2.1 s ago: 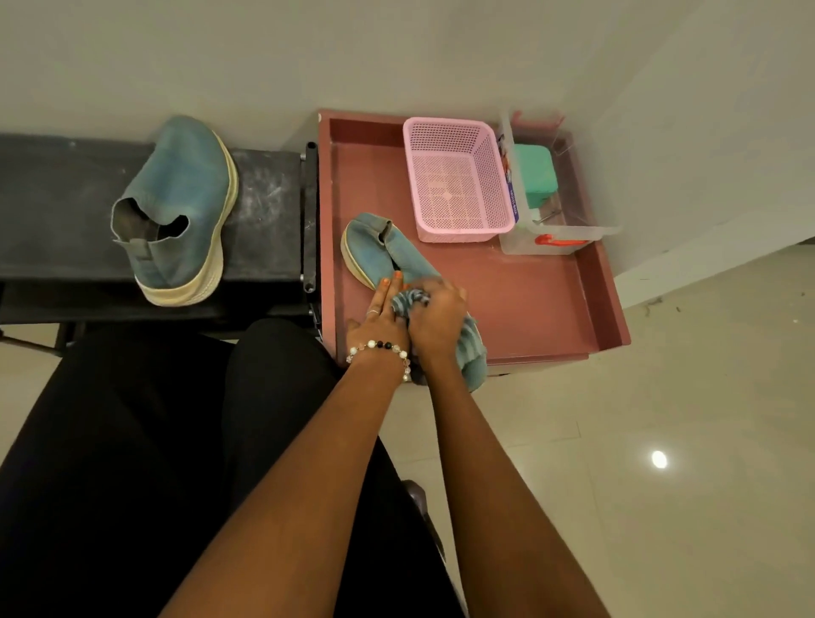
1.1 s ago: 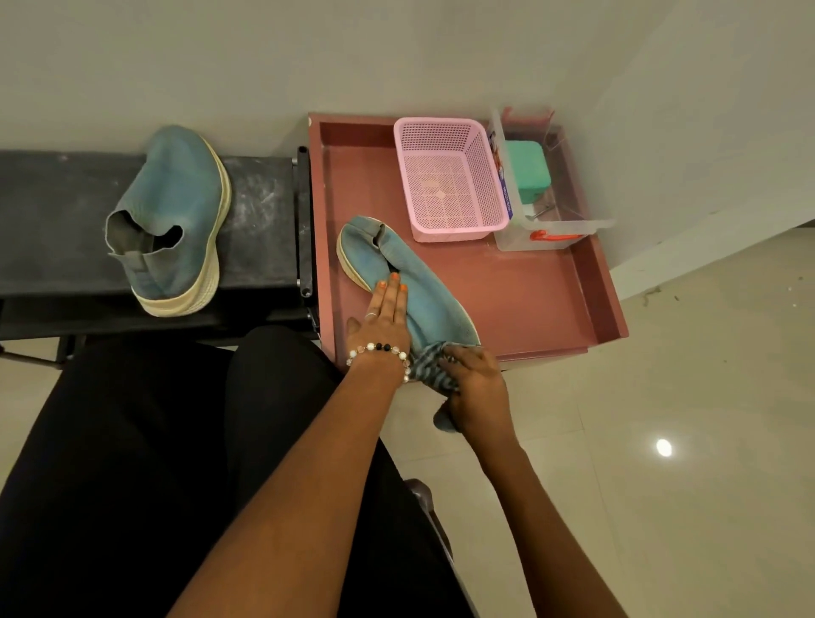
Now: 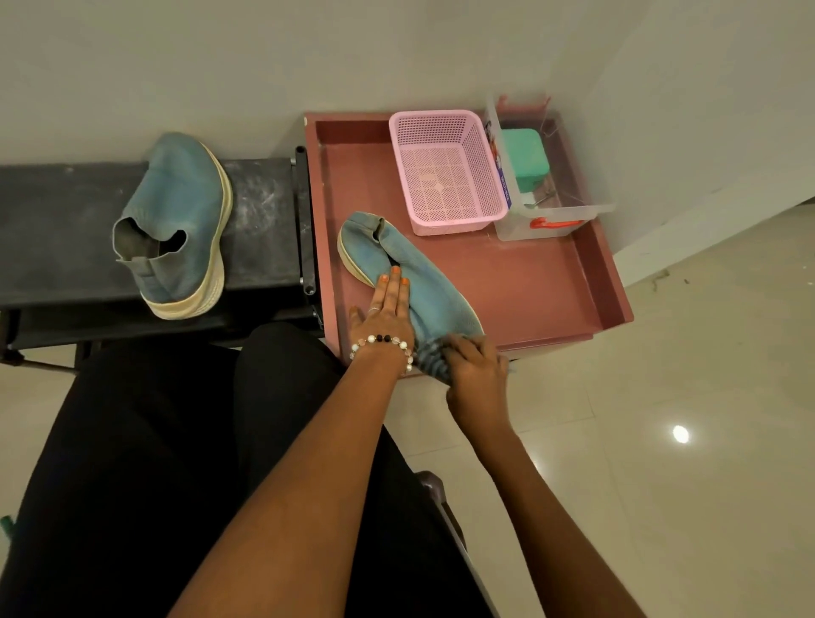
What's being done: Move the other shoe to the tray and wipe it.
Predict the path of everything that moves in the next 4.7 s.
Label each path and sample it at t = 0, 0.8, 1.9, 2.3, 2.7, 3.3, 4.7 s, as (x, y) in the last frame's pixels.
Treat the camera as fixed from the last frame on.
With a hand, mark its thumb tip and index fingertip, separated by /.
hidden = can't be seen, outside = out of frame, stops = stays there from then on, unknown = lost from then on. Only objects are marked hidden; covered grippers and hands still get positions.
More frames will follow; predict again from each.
blue striped cloth: (443, 361) (465, 349) (469, 358) (468, 375) (472, 349) (461, 322) (459, 293)
left hand: (391, 332)/(398, 274) (390, 336)/(399, 275) (423, 330)/(400, 276) (421, 327)/(401, 275) (435, 331)/(432, 281) (430, 329)/(428, 286) (418, 337)/(411, 289)
right hand: (456, 397)/(446, 359) (452, 368)/(455, 337) (458, 384)/(454, 341) (491, 393)/(458, 357) (480, 332)/(471, 319) (457, 325)/(457, 304) (431, 315)/(423, 282)

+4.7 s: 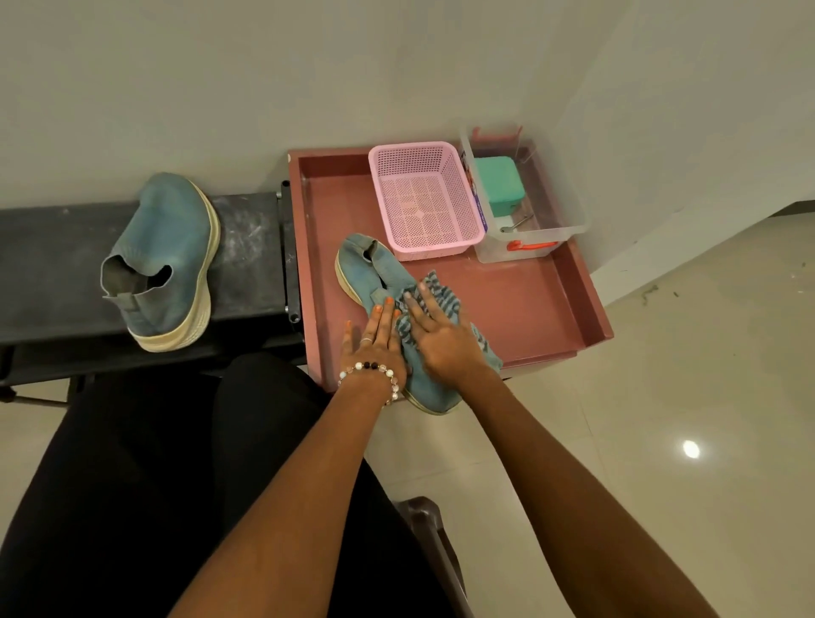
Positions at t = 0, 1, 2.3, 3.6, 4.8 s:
blue slip-on shoe: (399, 319) (403, 318) (382, 333) stops
blue striped cloth: (439, 316) (450, 390) (424, 318) (439, 354) (451, 410)
left hand: (401, 361)/(393, 314) (404, 355)/(389, 306) (370, 358)/(370, 314) (368, 361)/(368, 313) (396, 395)/(398, 360)
right hand: (413, 339)/(405, 307) (455, 423)/(434, 373) (403, 341)/(387, 307) (434, 369)/(416, 332) (412, 371)/(447, 359)

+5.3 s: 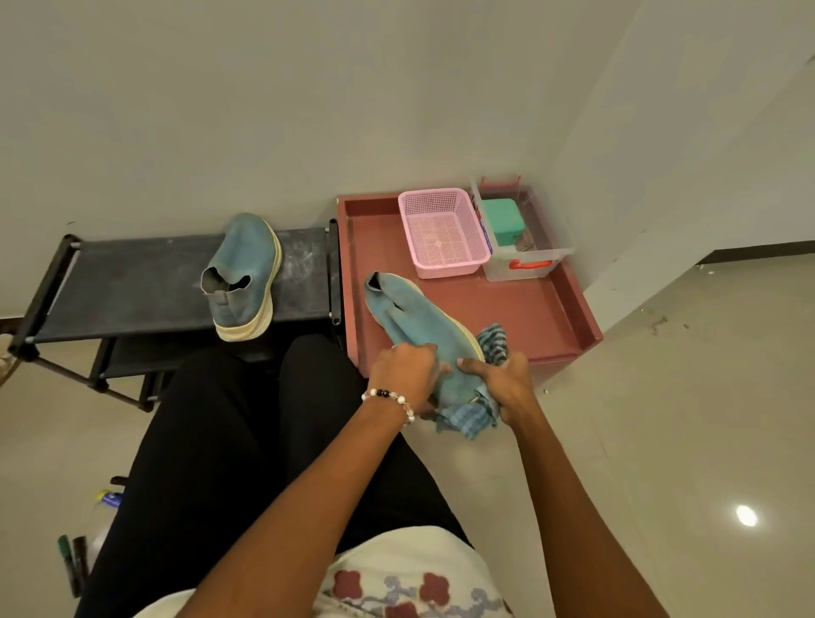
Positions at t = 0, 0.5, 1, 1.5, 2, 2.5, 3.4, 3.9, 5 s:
blue slip-on shoe: (427, 331) (500, 324) (470, 317) (461, 309) (459, 301) (456, 300) (454, 308) (455, 303) (449, 310)
blue striped cloth: (476, 392) (516, 395) (521, 393) (495, 346) (452, 320) (446, 320) (494, 324) (461, 327) (526, 327)
left hand: (445, 357)/(429, 349) (491, 418)/(486, 344) (419, 372)/(438, 339) (384, 366)/(419, 305) (396, 345)/(394, 301) (397, 353)/(400, 307) (393, 356)/(409, 306) (394, 355)/(410, 305) (434, 349)/(445, 320)
right hand: (456, 366)/(470, 364) (498, 360)/(539, 369) (552, 350)/(563, 357) (498, 315)/(507, 317) (426, 359)/(423, 317) (430, 361)/(421, 318) (510, 333)/(475, 301) (463, 352)/(447, 317) (531, 304)/(517, 278)

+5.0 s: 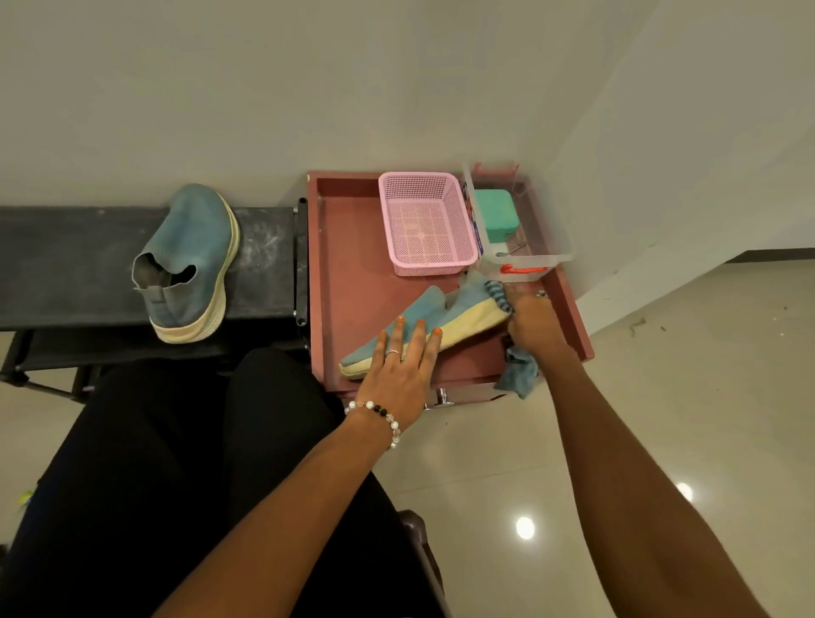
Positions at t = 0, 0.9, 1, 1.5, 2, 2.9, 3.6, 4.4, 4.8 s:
blue slip-on shoe: (432, 324) (438, 334) (438, 346) stops
blue striped cloth: (514, 342) (513, 411) (512, 426) (481, 366) (443, 379) (511, 381) (488, 370) (478, 376) (438, 332)
left hand: (412, 369)/(426, 333) (413, 365)/(453, 345) (408, 376)/(441, 355) (384, 357)/(403, 315) (402, 368)/(401, 320) (398, 366)/(401, 320) (400, 344)/(422, 310) (432, 387)/(437, 316) (406, 367)/(408, 314)
right hand: (522, 317)/(508, 285) (541, 398)/(526, 385) (535, 408)/(519, 382) (443, 411)/(444, 378) (406, 395)/(414, 368) (475, 386)/(479, 369) (477, 396)/(471, 361) (500, 364)/(486, 341) (418, 344)/(404, 317)

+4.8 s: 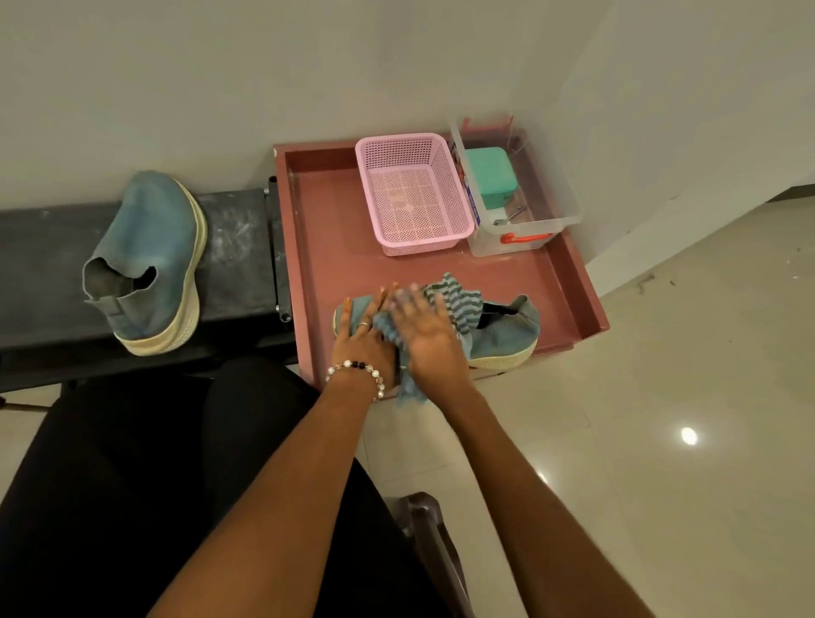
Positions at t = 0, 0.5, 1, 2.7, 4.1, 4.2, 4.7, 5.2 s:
blue striped cloth: (436, 319) (493, 335) (459, 327) (467, 332) (490, 345) (463, 353) (463, 355) (567, 339)
left hand: (405, 358)/(401, 299) (423, 366)/(393, 295) (420, 363)/(393, 296) (414, 360)/(391, 295) (417, 357)/(396, 296) (403, 347)/(396, 295) (403, 351)/(397, 297) (441, 372)/(457, 332)
right hand: (415, 334)/(396, 305) (471, 345)/(479, 325) (446, 336)/(452, 303) (427, 315)/(437, 294) (453, 362)/(461, 331) (420, 361)/(433, 328) (462, 391)/(431, 353) (537, 359)/(537, 334)

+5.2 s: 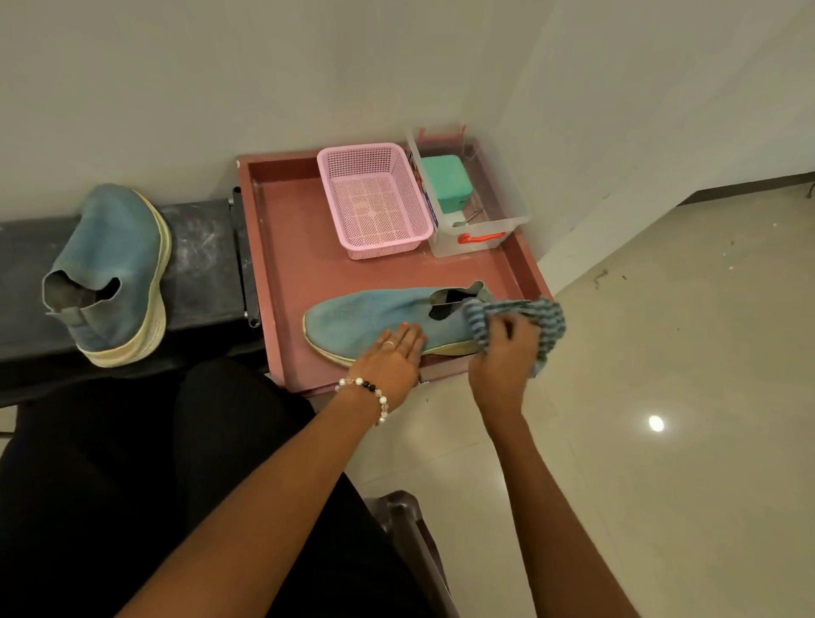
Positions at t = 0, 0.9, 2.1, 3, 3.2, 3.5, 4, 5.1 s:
blue striped cloth: (520, 327) (468, 339) (452, 358) (451, 344) (456, 362) (450, 339) (477, 357) (492, 315)
left hand: (407, 366)/(420, 328) (385, 379)/(405, 328) (389, 381)/(404, 329) (394, 383)/(404, 330) (388, 379)/(405, 328) (392, 379)/(408, 332) (452, 352)/(446, 324) (415, 370)/(427, 327)
right hand: (493, 347)/(493, 325) (462, 379)/(468, 343) (449, 384)/(448, 347) (421, 358)/(419, 356) (457, 376)/(455, 345) (436, 357)/(416, 336) (507, 346)/(484, 323) (497, 337)/(502, 307)

